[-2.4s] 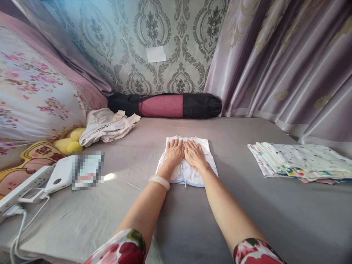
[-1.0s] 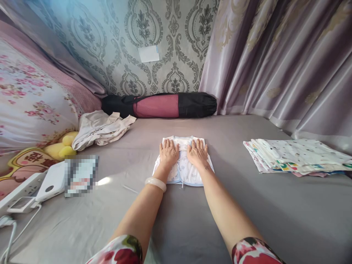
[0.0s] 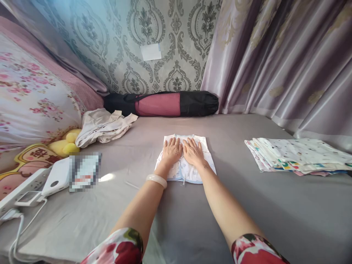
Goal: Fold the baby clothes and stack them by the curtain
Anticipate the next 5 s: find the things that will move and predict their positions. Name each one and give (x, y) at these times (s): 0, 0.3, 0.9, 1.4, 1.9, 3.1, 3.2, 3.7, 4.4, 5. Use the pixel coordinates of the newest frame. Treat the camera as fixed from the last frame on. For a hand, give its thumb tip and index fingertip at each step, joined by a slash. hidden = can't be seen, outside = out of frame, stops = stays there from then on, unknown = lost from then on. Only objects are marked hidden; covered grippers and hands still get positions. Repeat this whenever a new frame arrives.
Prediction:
white baby shirt with blue trim: (185, 158) (185, 158) (185, 158) (185, 158) (185, 158) (184, 160) (184, 160) (184, 167) (185, 154) (185, 151)
left hand: (180, 145)/(178, 139) (180, 149)/(178, 141) (181, 165)/(181, 154) (181, 173)/(181, 160) (171, 167)/(170, 155) (159, 173)/(162, 168) (159, 170)/(162, 168) (157, 180)/(160, 177) (163, 173)/(166, 157) (169, 161)/(168, 149)
right hand: (184, 146)/(183, 141) (185, 150)/(185, 142) (185, 164)/(182, 154) (183, 175)/(181, 163) (195, 170)/(190, 159) (214, 179)/(208, 171) (213, 177)/(208, 171) (218, 185)/(213, 180) (209, 180)/(206, 159) (202, 166)/(201, 151)

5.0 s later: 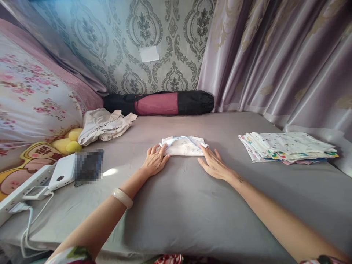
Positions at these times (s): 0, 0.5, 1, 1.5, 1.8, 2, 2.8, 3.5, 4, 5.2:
left hand: (169, 155)/(168, 144) (168, 151)/(168, 145) (179, 144)/(178, 139) (180, 146)/(178, 140) (155, 150)/(150, 143) (119, 159)/(111, 156) (165, 145)/(162, 140) (181, 144)/(179, 140) (175, 142)/(171, 138) (167, 142)/(163, 137)
right hand: (200, 159)/(199, 145) (199, 155)/(199, 144) (189, 145)/(187, 140) (186, 146)/(184, 141) (191, 142)/(193, 135) (191, 144)/(194, 140) (185, 144)/(184, 138) (184, 147)/(181, 141) (187, 145)/(186, 139) (199, 141)/(202, 136)

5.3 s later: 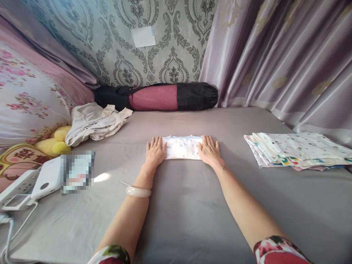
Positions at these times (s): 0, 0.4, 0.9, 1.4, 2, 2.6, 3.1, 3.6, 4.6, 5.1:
left hand: (164, 143)/(160, 137) (165, 142)/(161, 136) (179, 147)/(176, 140) (176, 144)/(175, 138) (157, 142)/(161, 137) (155, 143)/(158, 137) (155, 143)/(158, 137) (166, 143)/(170, 136) (166, 139)/(170, 139) (167, 140)/(168, 138)
right hand: (200, 143)/(204, 136) (198, 142)/(202, 135) (187, 147)/(190, 139) (184, 144)/(185, 138) (175, 144)/(176, 138) (167, 146)/(170, 139) (162, 148)/(163, 140) (181, 142)/(182, 135) (200, 139)/(194, 138) (199, 141)/(195, 138)

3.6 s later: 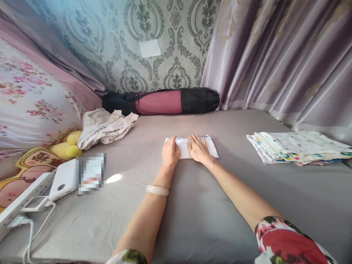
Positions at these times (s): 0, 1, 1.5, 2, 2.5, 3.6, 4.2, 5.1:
white baby shirt with blue trim: (191, 148) (191, 148) (191, 148) (191, 147) (191, 137) (190, 153) stops
left hand: (174, 144)/(177, 138) (173, 141)/(176, 141) (174, 142)/(174, 140) (172, 140)/(174, 139) (171, 131)/(173, 130) (164, 162)/(173, 161) (185, 148)/(186, 142) (186, 149)/(179, 143)
right hand: (188, 143)/(188, 137) (205, 139)/(199, 139) (205, 142)/(201, 139) (206, 140)/(203, 137) (211, 130)/(206, 129) (216, 161)/(207, 161) (192, 151)/(190, 141) (193, 150)/(194, 143)

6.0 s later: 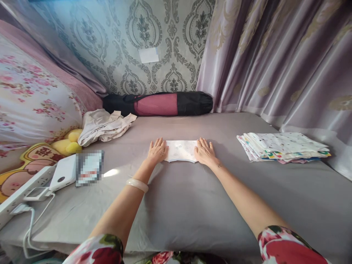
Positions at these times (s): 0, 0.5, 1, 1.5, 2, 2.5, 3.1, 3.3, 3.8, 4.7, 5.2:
left hand: (168, 146)/(166, 141) (171, 147)/(169, 142) (179, 145)/(177, 140) (180, 148)/(178, 143) (173, 148)/(175, 146) (159, 146)/(163, 141) (154, 147)/(157, 142) (153, 147)/(156, 142) (149, 147)/(152, 142) (170, 148)/(175, 142) (172, 147)/(175, 142)
right hand: (196, 147)/(198, 140) (194, 148)/(195, 141) (187, 146)/(188, 140) (186, 147)/(186, 142) (178, 147)/(178, 141) (171, 147)/(172, 140) (167, 148)/(170, 141) (161, 147)/(164, 140) (158, 148)/(161, 141) (175, 148)/(174, 141) (177, 146)/(177, 140)

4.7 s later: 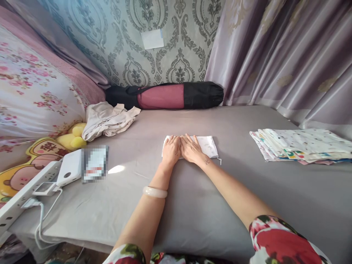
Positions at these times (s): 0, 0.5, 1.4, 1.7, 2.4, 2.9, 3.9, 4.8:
white baby shirt with blue trim: (190, 147) (190, 147) (190, 147) (190, 147) (190, 147) (190, 148) (189, 148) (209, 145)
left hand: (177, 144)/(181, 138) (178, 143)/(182, 138) (187, 143)/(184, 137) (188, 147)/(184, 139) (182, 143)/(177, 137) (177, 142)/(175, 137) (170, 142)/(166, 144) (191, 137)/(185, 138)
right hand: (182, 145)/(180, 137) (185, 143)/(184, 135) (194, 143)/(196, 136) (197, 144)/(200, 138) (200, 142)/(204, 136) (202, 142)/(204, 136) (212, 142)/(213, 147) (231, 142)/(234, 143)

